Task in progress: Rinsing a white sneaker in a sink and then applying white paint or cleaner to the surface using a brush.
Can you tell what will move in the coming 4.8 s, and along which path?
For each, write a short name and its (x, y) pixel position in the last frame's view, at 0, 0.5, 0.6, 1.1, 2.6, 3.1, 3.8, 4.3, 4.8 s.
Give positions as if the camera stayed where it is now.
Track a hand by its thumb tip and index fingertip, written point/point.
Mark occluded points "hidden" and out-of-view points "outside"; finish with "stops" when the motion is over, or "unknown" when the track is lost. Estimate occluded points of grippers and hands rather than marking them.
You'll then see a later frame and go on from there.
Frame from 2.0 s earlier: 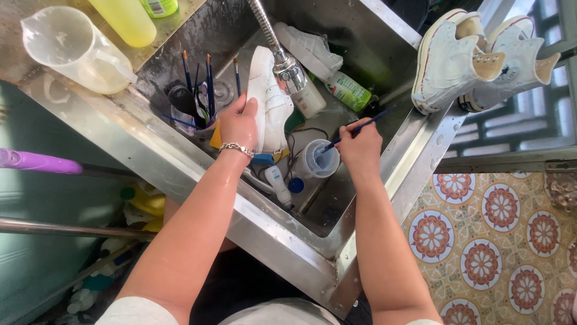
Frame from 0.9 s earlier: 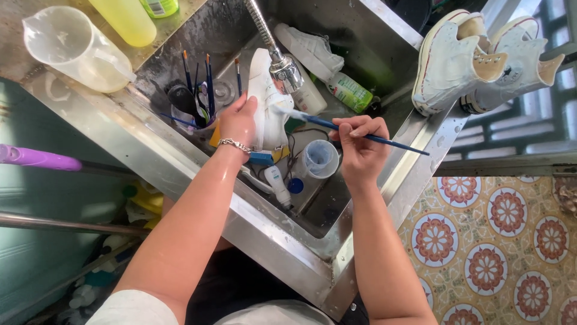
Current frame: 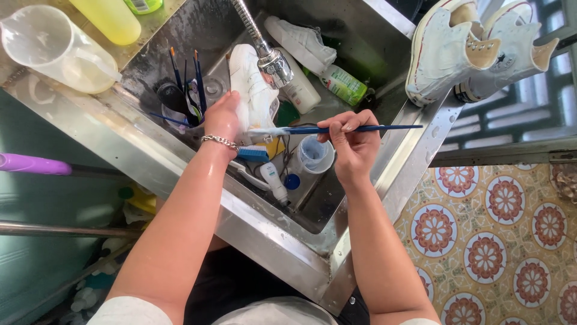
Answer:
white low-top sneaker: (252, 93) (257, 98) (255, 99) (235, 128) (191, 131) (191, 129) (199, 127) (192, 127) (180, 125)
long blue paintbrush: (334, 130) (353, 118) (349, 123) outside (242, 55) (242, 61) (400, 123) (306, 81) (221, 69)
flexible chrome faucet with spray head: (273, 67) (273, 67) (273, 67) (273, 67) (244, 80) (239, 79) (253, 79) (253, 79) (226, 86)
left hand: (242, 91)/(234, 93) (245, 95)/(239, 95) (246, 98)/(239, 100) (214, 129)/(238, 131) (179, 162)/(209, 144) (177, 160)/(209, 144) (179, 145)/(199, 158) (173, 146)/(198, 154) (162, 143)/(200, 149)
right hand: (339, 119)/(348, 130) (351, 111)/(359, 123) (355, 113)/(365, 124) outside (249, 101)/(240, 83) (242, 101)/(235, 80) (420, 108)/(381, 98) (293, 83)/(294, 74) (206, 107)/(209, 71)

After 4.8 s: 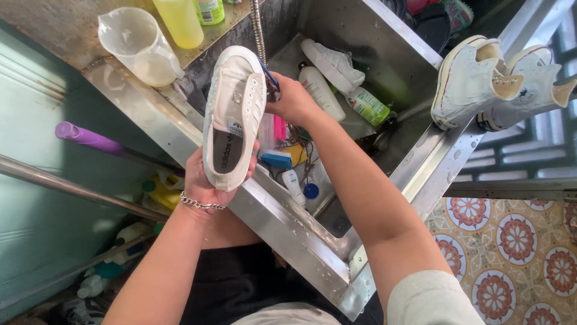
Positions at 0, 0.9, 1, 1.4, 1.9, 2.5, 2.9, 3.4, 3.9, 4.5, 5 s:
white low-top sneaker: (234, 117) (269, 134) (285, 137) (343, 124) (344, 102) (339, 99) (329, 102) (332, 107) (330, 109) (335, 102) (330, 101)
long blue paintbrush: (269, 75) (416, 129) (395, 144) (364, 141) (385, 149) (429, 169) (415, 170) (395, 172) (406, 175) (417, 153) (428, 160)
flexible chrome faucet with spray head: (271, 90) (281, 91) (282, 91) (287, 91) stops
left hand: (216, 131)/(247, 141) (247, 143)/(265, 148) (263, 146)/(281, 150) (325, 130)/(340, 123) (324, 109)/(341, 115) (327, 101)/(323, 106) (319, 102)/(317, 110) (321, 106)/(326, 116) (319, 108)/(328, 119) (321, 106)/(336, 115) (316, 102)/(327, 111)
right hand: (251, 107)/(258, 76) (428, 117)/(397, 122) (402, 130)/(388, 142) (351, 148)/(357, 146) (392, 141)/(395, 145) (438, 167)/(441, 173) (415, 167)/(418, 175) (388, 169)/(388, 178) (402, 171)/(399, 182) (428, 154)/(432, 162) (438, 157)/(441, 166)

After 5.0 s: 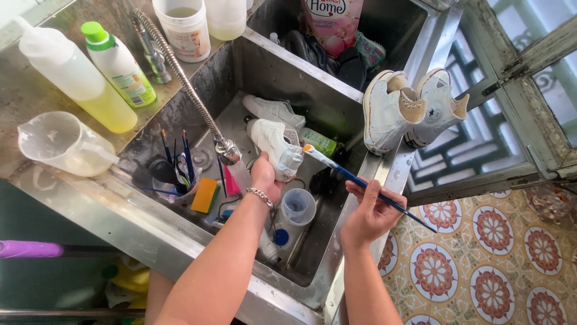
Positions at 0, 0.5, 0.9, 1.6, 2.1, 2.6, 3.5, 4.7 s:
white low-top sneaker: (278, 146) (276, 143) (281, 140) (275, 145) (285, 144) (289, 145) (288, 137) (291, 128)
long blue paintbrush: (368, 187) (333, 189) (315, 179) (365, 175) (354, 166) (344, 170) (345, 173) (314, 175)
left hand: (263, 150)/(277, 155) (266, 148)/(283, 150) (272, 144)/(292, 149) (270, 153)/(290, 152) (279, 154)/(301, 155) (282, 155)/(303, 156) (278, 150)/(298, 151) (278, 143)/(297, 150)
right hand: (375, 183)/(380, 190) (331, 182)/(334, 186) (305, 190)/(304, 191) (383, 176)/(386, 185) (366, 167)/(371, 175) (360, 168)/(366, 178) (363, 171)/(370, 180) (305, 182)/(311, 181)

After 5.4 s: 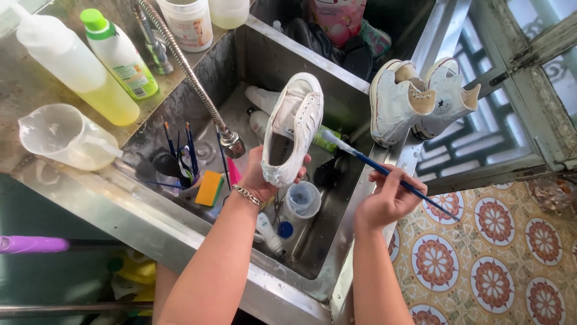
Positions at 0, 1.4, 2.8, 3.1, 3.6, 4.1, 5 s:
white low-top sneaker: (293, 129) (299, 135) (288, 117) (288, 118) (309, 145) (309, 145) (302, 138)
long blue paintbrush: (389, 174) (381, 160) (317, 173) (353, 164) (386, 153) (392, 153) (390, 161)
left hand: (277, 141)/(299, 151) (284, 145)/(305, 160) (276, 131)/(288, 130) (276, 131)/(287, 132) (295, 148)/(303, 154) (294, 148)/(304, 148) (287, 137)/(295, 142)
right hand: (399, 170)/(403, 176) (388, 161)/(393, 169) (310, 176)/(315, 178) (356, 157)/(360, 159) (400, 154)/(403, 162) (398, 151)/(399, 162) (397, 160)/(398, 169)

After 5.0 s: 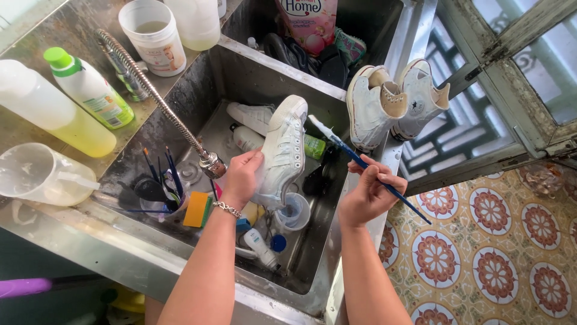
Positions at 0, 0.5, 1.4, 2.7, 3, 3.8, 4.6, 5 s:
white low-top sneaker: (281, 152) (285, 150) (258, 127) (280, 146) (286, 152) (276, 145) (275, 150) (272, 147)
long blue paintbrush: (368, 169) (360, 161) (330, 181) (355, 159) (363, 154) (360, 157) (352, 160) (352, 167)
left hand: (266, 153)/(275, 156) (266, 153)/(274, 151) (247, 141)/(251, 129) (269, 152)/(279, 147) (274, 155)/(283, 148) (263, 155)/(278, 166) (261, 159)/(276, 175) (258, 156)/(273, 171)
right hand: (373, 167)/(376, 176) (370, 158)/(376, 168) (326, 172)/(329, 174) (380, 159)/(384, 163) (379, 156)/(384, 161) (374, 160)/(378, 167) (365, 163)/(371, 170) (368, 168)/(373, 176)

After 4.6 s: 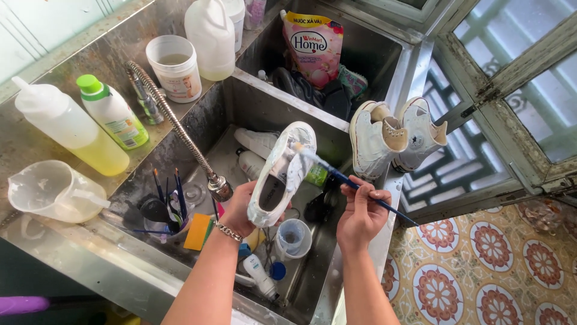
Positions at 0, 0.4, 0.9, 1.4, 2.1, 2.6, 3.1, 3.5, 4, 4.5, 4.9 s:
white low-top sneaker: (282, 173) (279, 170) (276, 169) (278, 168) (273, 149) (271, 142) (278, 133) (279, 142) (264, 137) (276, 145) (279, 145)
long blue paintbrush: (355, 186) (355, 193) (351, 192) (347, 192) (355, 208) (355, 204) (313, 206) (311, 211) (376, 200) (350, 203) (348, 207)
left hand: (268, 181)/(281, 197) (265, 178)/(279, 194) (265, 177)/(288, 187) (267, 175)/(282, 190) (257, 161)/(264, 152) (251, 160)/(255, 147) (259, 160)/(252, 136) (260, 159)/(254, 136) (245, 154)/(250, 144) (253, 157)/(262, 149) (256, 158)/(265, 148)
right hand: (368, 189)/(373, 197) (371, 194)/(375, 202) (369, 193)/(373, 200) (363, 194)/(369, 202) (347, 198)/(356, 211) (350, 192)/(358, 205) (305, 208)/(310, 208) (305, 214)/(308, 213) (388, 195)/(394, 204) (338, 192)/(345, 205) (336, 197)/(341, 210)

